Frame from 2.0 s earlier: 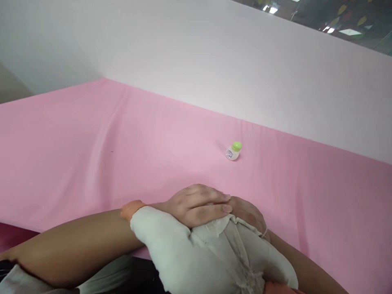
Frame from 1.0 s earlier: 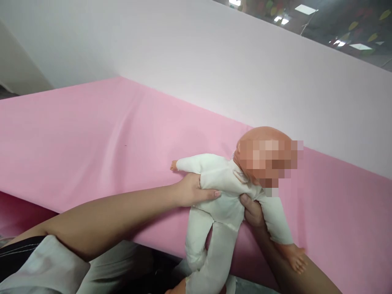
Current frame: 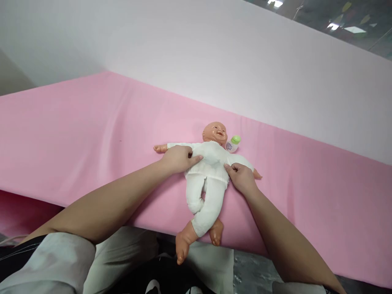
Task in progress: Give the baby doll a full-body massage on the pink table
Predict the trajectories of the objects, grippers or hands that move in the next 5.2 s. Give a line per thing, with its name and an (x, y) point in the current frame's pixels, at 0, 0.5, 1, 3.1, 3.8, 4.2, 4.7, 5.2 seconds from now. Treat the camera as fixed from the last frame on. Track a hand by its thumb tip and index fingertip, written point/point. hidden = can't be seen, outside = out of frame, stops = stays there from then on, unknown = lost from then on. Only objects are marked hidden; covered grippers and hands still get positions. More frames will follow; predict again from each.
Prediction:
baby doll with white cloth body: (211, 167) (210, 166) (212, 162) (203, 163) (201, 163) stops
left hand: (202, 157)/(190, 161) (191, 177)/(208, 173) (200, 177)/(208, 164) (208, 123)/(205, 121) (208, 126)/(205, 121) (203, 124)/(204, 120) (209, 126)/(205, 122) (202, 125)/(204, 120)
right hand: (225, 164)/(233, 176) (225, 183)/(214, 168) (217, 182)/(216, 160) (215, 124)/(213, 120) (212, 126)/(216, 125) (216, 129)/(217, 124) (211, 127)/(217, 125) (216, 128)/(217, 124)

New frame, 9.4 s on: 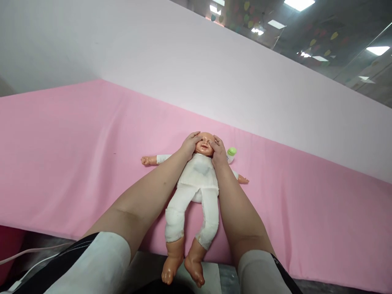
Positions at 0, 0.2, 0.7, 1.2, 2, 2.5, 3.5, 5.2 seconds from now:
left hand: (201, 137)/(201, 132) (205, 139)/(201, 132) (203, 135)/(202, 132) (205, 147)/(201, 137) (201, 144)/(196, 134) (202, 144)/(200, 135) (199, 140)/(200, 135) (206, 148)/(203, 138)
right hand: (211, 140)/(214, 136) (208, 140)/(214, 136) (214, 140)/(214, 136) (209, 148)/(213, 142) (208, 145)/(215, 139) (206, 146)/(215, 139) (214, 144)/(215, 139) (205, 149)/(216, 141)

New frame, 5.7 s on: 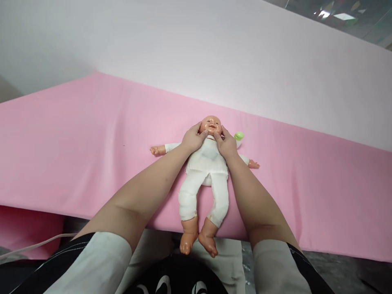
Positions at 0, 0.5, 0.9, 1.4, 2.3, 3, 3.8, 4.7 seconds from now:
left hand: (208, 131)/(202, 122) (209, 131)/(204, 122) (210, 132)/(204, 122) (205, 127)/(204, 122) (202, 126)/(202, 122) (205, 128)/(202, 121) (226, 129)/(225, 128) (223, 127)/(229, 131)
right hand: (214, 132)/(221, 126) (212, 133)/(219, 127) (212, 134)/(219, 126) (219, 130)/(219, 126) (220, 129)/(219, 126) (216, 132)/(219, 126) (229, 144)/(235, 128) (227, 144)/(234, 130)

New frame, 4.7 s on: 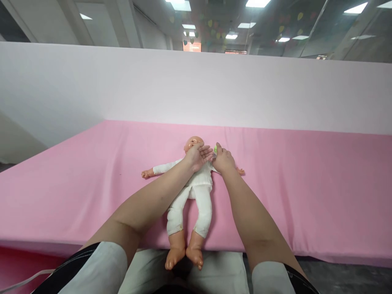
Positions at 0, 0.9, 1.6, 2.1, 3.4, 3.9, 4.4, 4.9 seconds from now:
left hand: (204, 144)/(210, 146) (177, 148)/(191, 150) (179, 149)/(195, 151) (177, 149)/(195, 148) (179, 149)/(199, 150) (174, 147)/(196, 151) (163, 144)/(187, 144) (182, 149)/(202, 155)
right hand: (214, 157)/(218, 144) (180, 194)/(181, 168) (181, 191)/(185, 164) (172, 213)/(170, 175) (170, 215)/(168, 177) (182, 191)/(184, 164) (175, 207)/(172, 175) (184, 192)/(182, 164)

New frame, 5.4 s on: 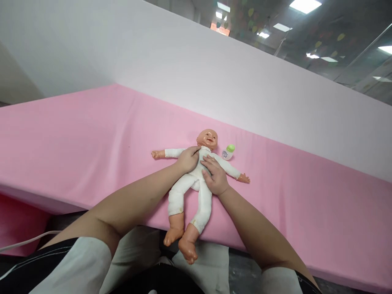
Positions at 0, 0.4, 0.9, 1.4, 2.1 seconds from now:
left hand: (199, 152)/(202, 147) (198, 154)/(201, 149) (197, 155)/(201, 150) (206, 176)/(213, 174) (203, 160)/(205, 150)
right hand: (203, 171)/(200, 162) (188, 202)/(183, 182) (197, 180)/(196, 163) (219, 165)/(213, 155) (218, 165)/(213, 155)

